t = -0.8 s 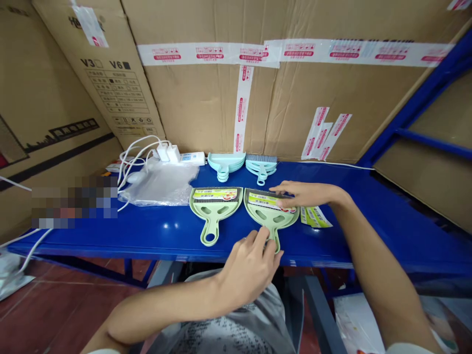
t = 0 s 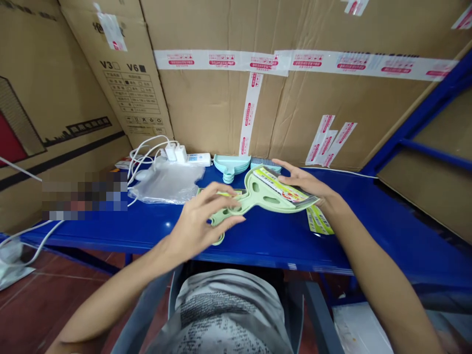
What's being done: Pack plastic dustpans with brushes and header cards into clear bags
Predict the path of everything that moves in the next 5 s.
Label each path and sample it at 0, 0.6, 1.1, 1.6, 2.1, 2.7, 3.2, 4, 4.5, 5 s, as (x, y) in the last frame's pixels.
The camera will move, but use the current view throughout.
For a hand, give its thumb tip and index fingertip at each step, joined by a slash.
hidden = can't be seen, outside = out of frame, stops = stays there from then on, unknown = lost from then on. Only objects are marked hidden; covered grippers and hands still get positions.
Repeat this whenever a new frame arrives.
green dustpan set with brush and header card: (271, 193) (279, 164) (283, 161) (301, 152) (282, 187) (266, 192) (275, 193) (249, 200) (267, 168) (261, 168)
clear plastic bag: hidden hidden (165, 155) (227, 184) (238, 234) (235, 240) (242, 241) (230, 234) (259, 170) (255, 169)
right hand: (275, 178)/(271, 162) (292, 161)/(290, 153) (296, 158)/(294, 147) (318, 148)/(324, 130) (289, 177)/(281, 154) (268, 181)/(267, 165) (279, 179)/(277, 162) (259, 182)/(259, 162) (286, 163)/(284, 154) (277, 172)/(271, 160)

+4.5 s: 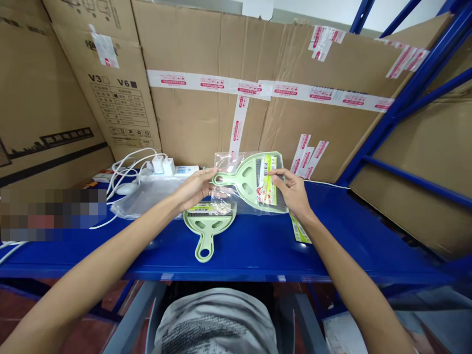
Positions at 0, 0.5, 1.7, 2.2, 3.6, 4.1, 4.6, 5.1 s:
green dustpan set with brush and header card: (254, 181) (247, 182) (243, 184) (243, 191) (286, 186) (282, 186) stops
clear plastic bag: (247, 183) (242, 182) (243, 186) (248, 193) (290, 187) (286, 186) stops
left hand: (220, 168)/(228, 174) (218, 173)/(222, 173) (214, 181)/(212, 178) (218, 181)/(216, 179) (222, 187)/(224, 183) (204, 171)/(209, 172) (204, 187)/(212, 189) (192, 232)/(215, 204)
right hand: (271, 177)/(269, 168) (263, 185)/(258, 174) (269, 178)/(266, 171) (270, 176)/(267, 174) (289, 178)/(290, 174) (297, 201)/(289, 200) unknown

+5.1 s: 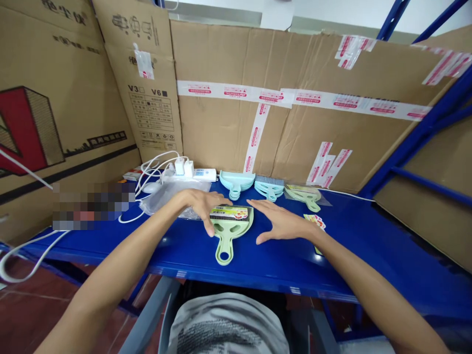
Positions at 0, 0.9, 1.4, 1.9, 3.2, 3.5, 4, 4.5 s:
green dustpan set with brush and header card: (230, 222) (262, 240) (281, 203) (291, 187) (267, 219) (258, 225) (269, 199) (268, 195)
clear plastic bag: hidden hidden (184, 198) (183, 196) (242, 256) (246, 258) (263, 211) (263, 200)
left hand: (212, 235)/(232, 209) (235, 261)/(270, 213) (200, 189)/(180, 180) (191, 177)/(178, 173) (254, 214)/(250, 215) (253, 209)/(251, 211) (231, 163)/(230, 178) (239, 185)/(242, 192)
right hand: (255, 245)/(247, 202) (262, 208)/(253, 214) (283, 198)/(275, 184) (296, 186)/(297, 179) (269, 212)/(267, 202) (262, 220)/(261, 206) (279, 195)/(286, 177) (277, 196)/(281, 193)

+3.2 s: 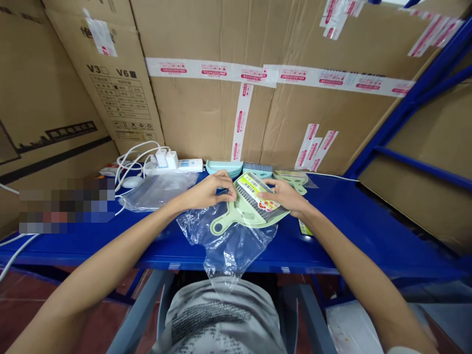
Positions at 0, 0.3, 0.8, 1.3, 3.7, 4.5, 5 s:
green dustpan set with brush and header card: (252, 204) (243, 210) (254, 184) (253, 179) hidden (287, 175) (292, 175)
clear plastic bag: (225, 241) (229, 243) (246, 196) (247, 184) hidden (290, 173) (296, 174)
light blue dustpan: hidden hidden hidden hidden hidden (226, 172) (229, 148)
light blue dustpan: (223, 167) (223, 167) (223, 167) (223, 167) (223, 167) (227, 168) (231, 143)
left hand: (239, 200)/(235, 201) (237, 195)/(236, 197) (211, 148)/(213, 165) (224, 172)/(227, 179) (232, 183)/(233, 180) (221, 181)/(221, 180) (216, 171)/(217, 173)
right hand: (255, 196)/(253, 187) (247, 205)/(247, 192) (263, 179)/(271, 161) (262, 180)/(267, 177) unknown

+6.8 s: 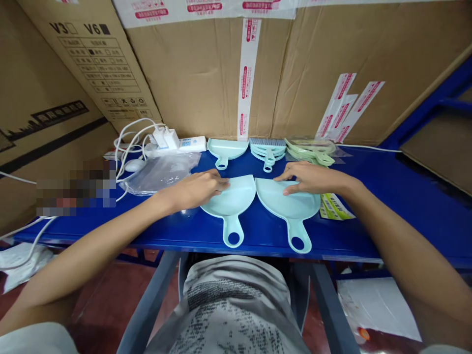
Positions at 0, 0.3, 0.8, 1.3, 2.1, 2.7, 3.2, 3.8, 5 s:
light blue hand brush: hidden hidden (266, 155) (263, 147) (204, 200) (222, 195) (224, 196) (221, 193) (220, 195)
light blue hand brush: (268, 148) (268, 148) (266, 149) (264, 142) (211, 195) (288, 195) (288, 196) (282, 193) (282, 194)
left hand: (222, 191)/(228, 191) (220, 192)/(229, 194) (228, 168)/(233, 167) (230, 166)/(236, 164) (201, 127)/(205, 132) (198, 220)/(228, 211) (214, 219)/(232, 210) (221, 215)/(228, 209) (231, 167)/(233, 165)
right hand: (282, 193)/(274, 182) (282, 193)/(274, 184) (270, 165)/(265, 161) (274, 154)/(262, 154) (221, 242)/(210, 239) (315, 237)/(297, 232) (302, 222)/(281, 206) (295, 220)/(272, 211) (262, 167)/(259, 158)

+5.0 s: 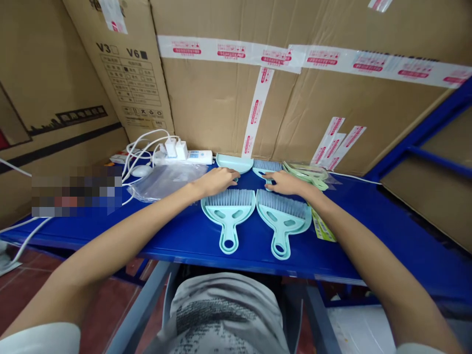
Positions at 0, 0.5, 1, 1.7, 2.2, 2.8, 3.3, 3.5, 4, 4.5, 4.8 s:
yellow-green header card: hidden hidden (330, 223) (327, 221) (324, 220) (224, 192) (228, 198) stops
yellow-green header card: (323, 226) (323, 226) (344, 231) (362, 229) (346, 220) (315, 204) (307, 209) (303, 208) (287, 203) (283, 207) (282, 210)
yellow-green header card: hidden hidden hidden (363, 228) (332, 228) stops
left hand: (235, 182)/(236, 181) (234, 175)/(234, 172) (235, 179)/(233, 175) (232, 177)/(232, 174) (237, 172)/(237, 174) (235, 194)/(243, 186) (234, 200)/(241, 191) (230, 202)/(239, 194) (234, 203)/(240, 196) (219, 228)/(242, 189) (219, 224)/(242, 191)
right hand: (264, 185)/(261, 177) (322, 199)/(338, 206) (313, 213)/(325, 206) (324, 205)/(336, 204) unknown

